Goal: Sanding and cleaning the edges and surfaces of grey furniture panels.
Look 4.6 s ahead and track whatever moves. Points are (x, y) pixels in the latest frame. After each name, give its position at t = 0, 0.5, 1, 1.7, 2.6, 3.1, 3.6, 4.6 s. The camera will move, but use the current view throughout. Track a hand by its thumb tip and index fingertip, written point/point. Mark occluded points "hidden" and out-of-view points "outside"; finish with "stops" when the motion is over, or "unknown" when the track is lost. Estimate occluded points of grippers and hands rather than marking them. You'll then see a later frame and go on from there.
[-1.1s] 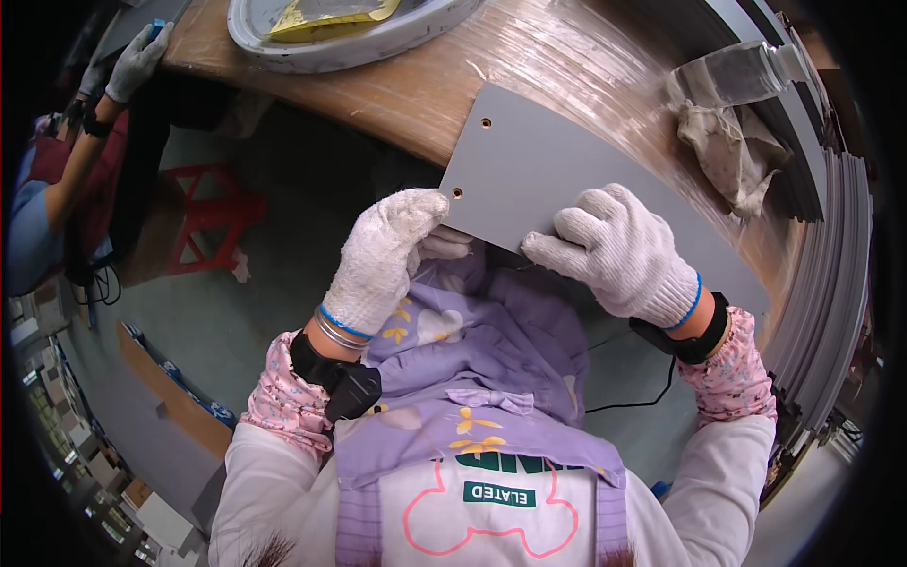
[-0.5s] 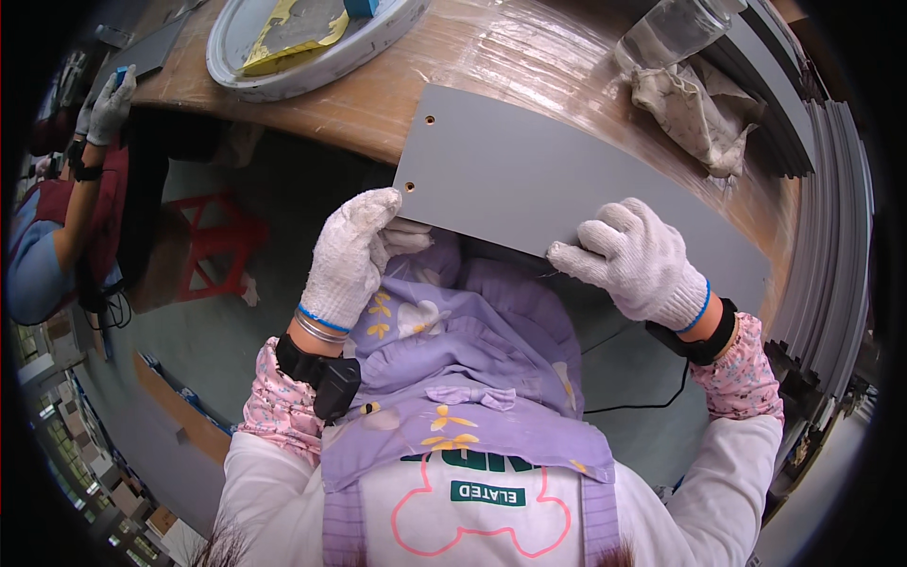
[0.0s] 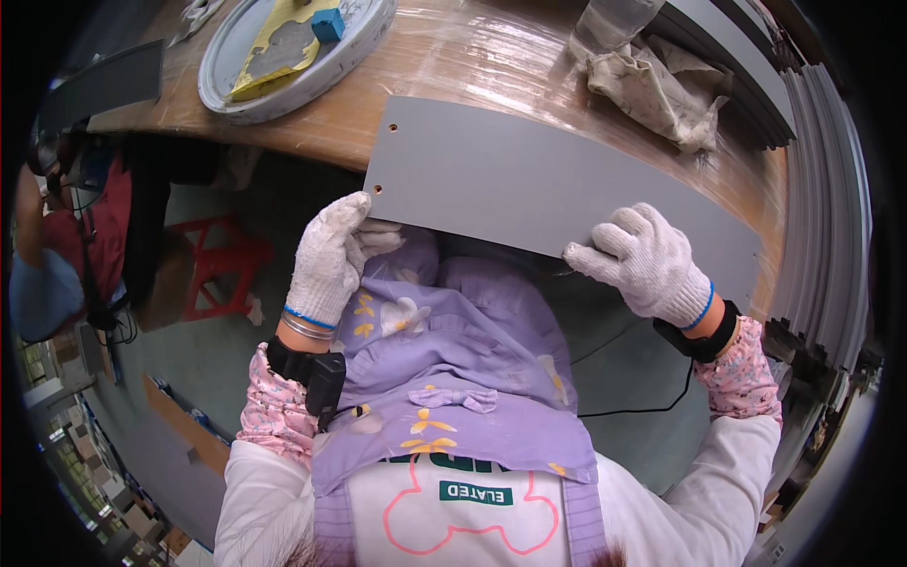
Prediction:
long grey panel with drilled holes: (567, 194) (569, 192) (578, 188) (578, 188) (575, 195) (583, 193) (580, 200) (558, 226)
snap-off utility knife blade: hidden hidden (656, 341) (657, 380) (730, 285) (578, 245) (761, 271) (736, 262)
left hand: (349, 202)/(369, 193) (346, 200)/(365, 194) (502, 304)/(549, 254) (560, 353)/(551, 340) (465, 230)/(512, 176) (485, 238)/(524, 186) (580, 253)/(628, 232) (565, 266)/(620, 245)
right hand: (608, 269)/(575, 257) (644, 290)/(620, 276) (664, 336)/(653, 319) (663, 375)/(658, 365) (725, 298)/(730, 288) (583, 247)/(562, 254) (762, 275)/(760, 267) (737, 268)/(740, 257)

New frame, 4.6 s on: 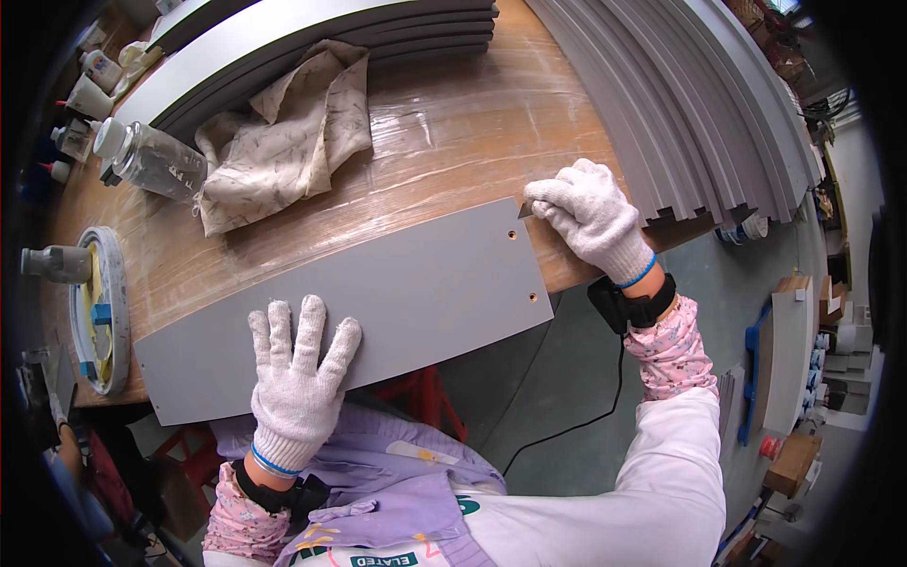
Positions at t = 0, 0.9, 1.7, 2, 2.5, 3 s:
snap-off utility knife blade: (533, 207) (535, 206) (531, 205) (530, 204) (534, 224) (541, 252)
right hand: (541, 211)/(533, 197) (544, 208)/(537, 193) (544, 205)/(535, 195) (541, 204)/(533, 195) (542, 222)/(538, 213) (548, 248)/(541, 238)

